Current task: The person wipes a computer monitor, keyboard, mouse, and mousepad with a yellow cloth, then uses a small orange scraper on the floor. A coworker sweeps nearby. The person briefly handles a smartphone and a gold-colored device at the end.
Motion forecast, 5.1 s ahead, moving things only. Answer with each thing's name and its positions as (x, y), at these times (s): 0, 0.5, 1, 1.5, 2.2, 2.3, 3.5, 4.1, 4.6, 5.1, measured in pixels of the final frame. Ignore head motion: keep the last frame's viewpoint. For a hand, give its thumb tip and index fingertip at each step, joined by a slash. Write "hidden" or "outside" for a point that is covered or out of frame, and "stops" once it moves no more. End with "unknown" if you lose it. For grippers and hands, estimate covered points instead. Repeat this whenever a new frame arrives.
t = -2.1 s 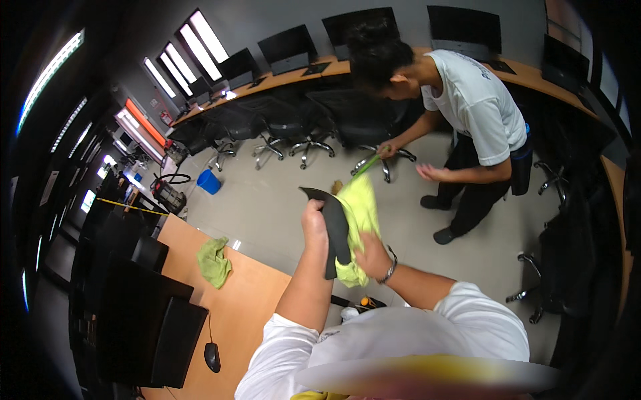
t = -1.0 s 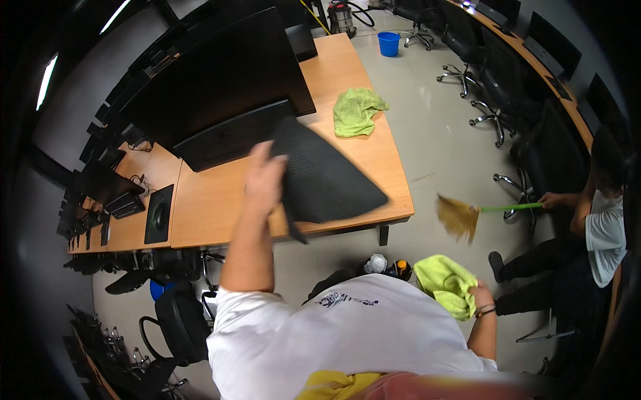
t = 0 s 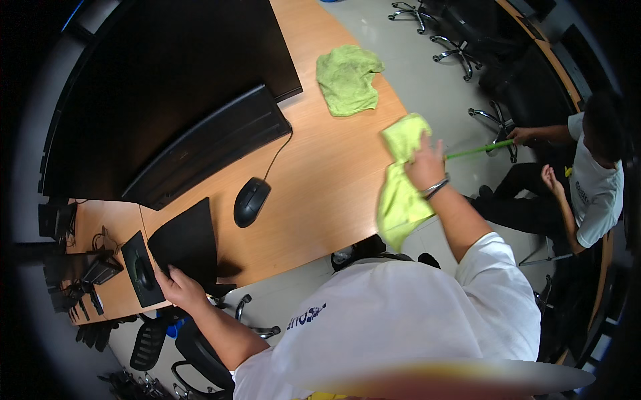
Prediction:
black mousepad: (188, 245) (182, 246) (188, 255) (194, 249) (365, 193) (358, 188) (366, 182) (351, 173) stops
bright yellow cloth: (403, 180) (366, 189) (392, 138) (463, 204) (504, 232) (507, 230) (468, 228) (470, 237) (468, 223) (502, 213)
black wired mouse: (251, 202) (251, 202) (251, 202) (251, 202) (251, 202) (251, 202) (251, 202) (251, 202) (273, 186) (329, 159)
left hand: (167, 267)/(157, 258) (168, 266)/(159, 255) (172, 282)/(162, 270) (174, 272)/(163, 258) (379, 143)/(355, 122) (388, 143)/(359, 126) (338, 144)/(341, 141) (302, 160)/(290, 138) (287, 199)/(255, 169) (345, 161)/(301, 149)
right hand: (407, 164)/(407, 151) (362, 207)/(351, 183) (370, 146)/(362, 125) (465, 194)/(466, 183) (504, 230)/(503, 229) (506, 229)/(504, 227) (469, 226)/(467, 219) (471, 233)/(472, 226) (469, 213)/(467, 208) (497, 213)/(496, 211)

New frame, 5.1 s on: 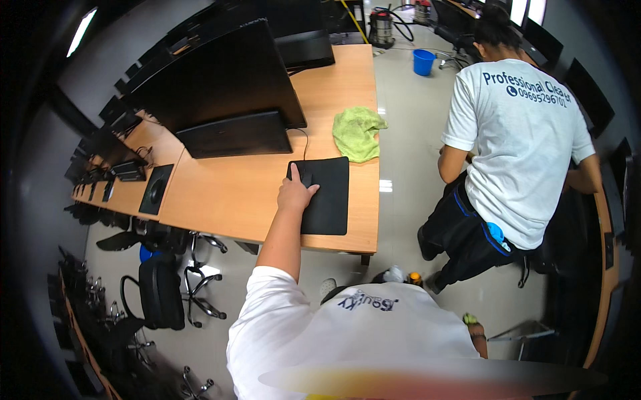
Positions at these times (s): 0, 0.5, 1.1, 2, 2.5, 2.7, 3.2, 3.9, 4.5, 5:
bright yellow cloth: (469, 320) (470, 318) (476, 240) (321, 100) (326, 116) (315, 122) (320, 124) (315, 124) (372, 158) (350, 134)
dirty yellow-green cloth: (358, 133) (356, 131) (419, 189) (301, 229) (319, 238) (324, 253) (346, 265) (359, 278) (331, 329) (340, 356)
black wired mouse: (301, 178) (297, 193) stops
left hand: (316, 188)/(291, 165) (363, 153)/(349, 128) (411, 181)/(417, 171) (258, 234)/(256, 239) (294, 254)/(283, 262) (307, 271)/(294, 277) (337, 282)/(317, 294) (358, 297)/(336, 309) (325, 350)/(304, 341) (330, 372)/(312, 363)
right hand: (462, 317)/(464, 317) (473, 305)/(474, 306) (478, 242)/(474, 235) (307, 111)/(300, 103) (319, 129)/(306, 124) (307, 138)/(295, 131) (310, 137)/(301, 141) (309, 140)/(298, 144) (379, 165)/(368, 169) (354, 148)/(350, 138)

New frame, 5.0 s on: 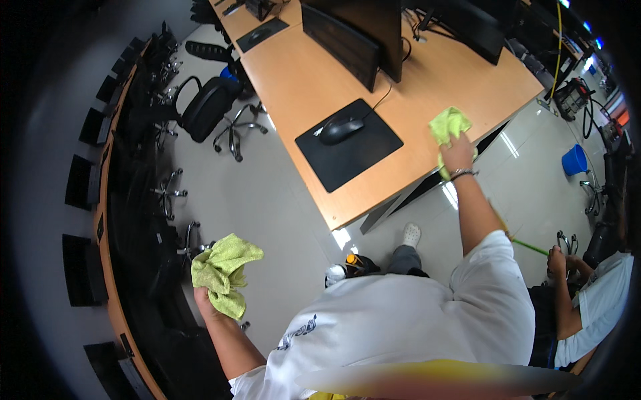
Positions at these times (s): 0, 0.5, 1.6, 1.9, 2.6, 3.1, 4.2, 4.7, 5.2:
bright yellow cloth: (451, 133) (327, 218) (303, 141) (258, 164) (256, 150) (200, 128) (175, 160) (173, 189) (179, 217)
dirty yellow-green cloth: (224, 272) (228, 271) (211, 279) (188, 264) (158, 192) (147, 153) (156, 128) (162, 132) (176, 139)
black mesh-back office chair: (206, 104) (206, 104) (206, 104) (206, 104) (206, 104) (206, 104) (199, 117) (210, 139) (232, 162)
left hand: (206, 273)/(209, 255) (211, 275)/(210, 258) (204, 289)/(200, 281) (181, 271)/(181, 267) (151, 195)/(157, 191) (141, 154)/(146, 150) (167, 110)/(171, 114) (177, 116)/(181, 122) (194, 125)/(197, 134)
right hand: (441, 147)/(447, 135) (339, 222)/(320, 211) (293, 131)/(294, 129) (256, 157)/(253, 159) (252, 142)/(253, 137) (197, 124)/(203, 122) (182, 144)/(186, 139) (181, 176)/(185, 168) (193, 205)/(205, 208)

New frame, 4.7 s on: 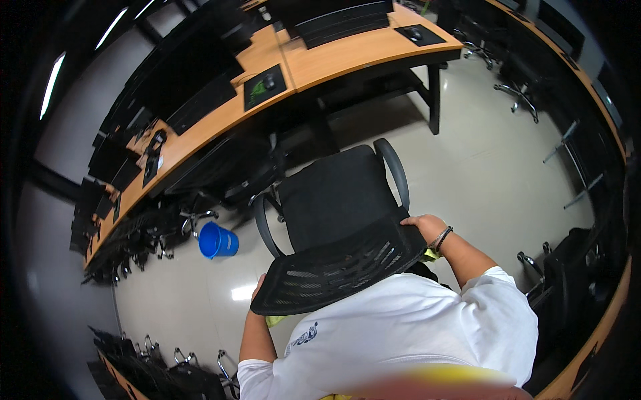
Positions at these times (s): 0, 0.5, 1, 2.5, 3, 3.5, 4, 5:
bright yellow cloth: (431, 254) (469, 248) (470, 187) (518, 211) (470, 179) (396, 168) (314, 209) (277, 241)
dirty yellow-green cloth: (274, 320) (307, 280) (337, 216) (381, 271) (390, 303) (389, 329) (301, 330) (211, 241)
black mesh-back office chair: (335, 225) (386, 189) (394, 146) (393, 119) stops
left hand: (264, 274)/(279, 271) (313, 223)/(332, 223) (344, 157)/(347, 154) (391, 248)/(380, 246) (388, 293)/(377, 299) (375, 332)/(372, 337) (273, 331)/(276, 335) (211, 307)/(213, 307)
right hand: (413, 234)/(402, 223) (463, 199)/(462, 188) (471, 141)/(468, 136) (515, 204)/(518, 204) (476, 180)/(478, 177) (400, 167)/(401, 160) (316, 200)/(319, 191) (281, 243)/(293, 242)

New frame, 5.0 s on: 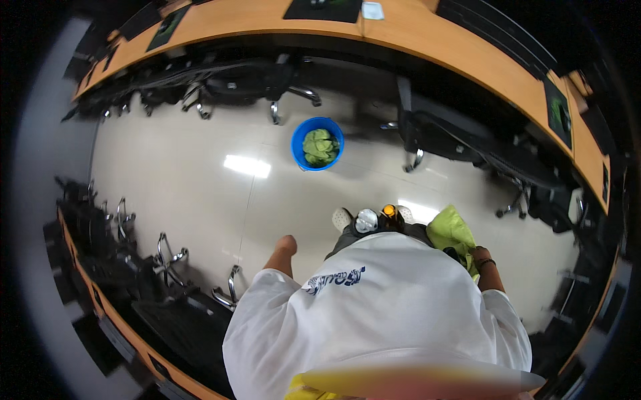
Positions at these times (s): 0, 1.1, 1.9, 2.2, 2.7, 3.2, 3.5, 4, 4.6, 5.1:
bright yellow cloth: (453, 235) (340, 202) (353, 174) (351, 167) (354, 173) (364, 182) (374, 193) (469, 295) (403, 348) (401, 333)
left hand: (292, 246)/(291, 244) (316, 199)/(310, 192) (341, 165)/(336, 160) (350, 161)/(348, 157) (344, 163)/(339, 157) (365, 172)/(361, 165) (364, 183)/(361, 176) (447, 316)/(454, 307) (398, 299)/(395, 296) (441, 292)/(436, 286)
right hand: (468, 250)/(471, 252) (392, 335)/(391, 333) (373, 311)/(375, 304) (376, 316)/(378, 313) (367, 326)/(368, 323) (365, 328)/(360, 322) (367, 333)/(367, 329) (441, 298)/(462, 288) (403, 354)/(408, 354) (399, 340)/(404, 341)

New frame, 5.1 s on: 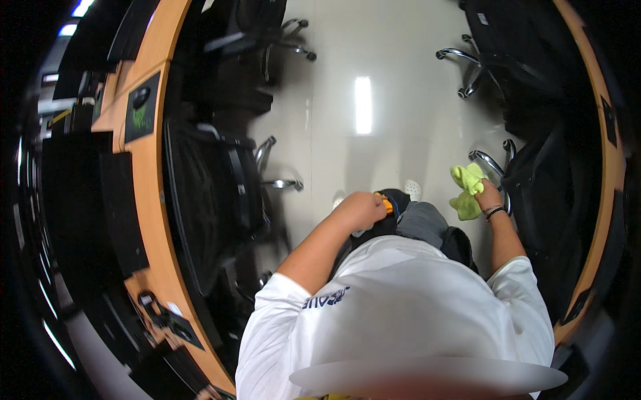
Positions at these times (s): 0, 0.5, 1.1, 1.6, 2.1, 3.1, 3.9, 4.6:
bright yellow cloth: (468, 190) (369, 214) (363, 219) (343, 192) (338, 179) (332, 190) (342, 186) (339, 185)
small orange scraper: (386, 205) (378, 149) (396, 184) (398, 174) (413, 144) (395, 104) (372, 132) (347, 119)
left hand: (382, 210)/(377, 214) (360, 204)/(365, 192) (348, 206)/(340, 188) (329, 171)/(331, 173) (322, 161)/(325, 160) (312, 179)/(316, 178) (318, 181)/(321, 178) (319, 182)/(321, 178)
right hand: (476, 192)/(480, 182) (376, 221)/(368, 211) (395, 192)/(401, 189) (395, 186)/(402, 180) (413, 157)/(416, 147) (399, 115)/(400, 109) (381, 144)/(377, 135) (360, 130)/(354, 121)

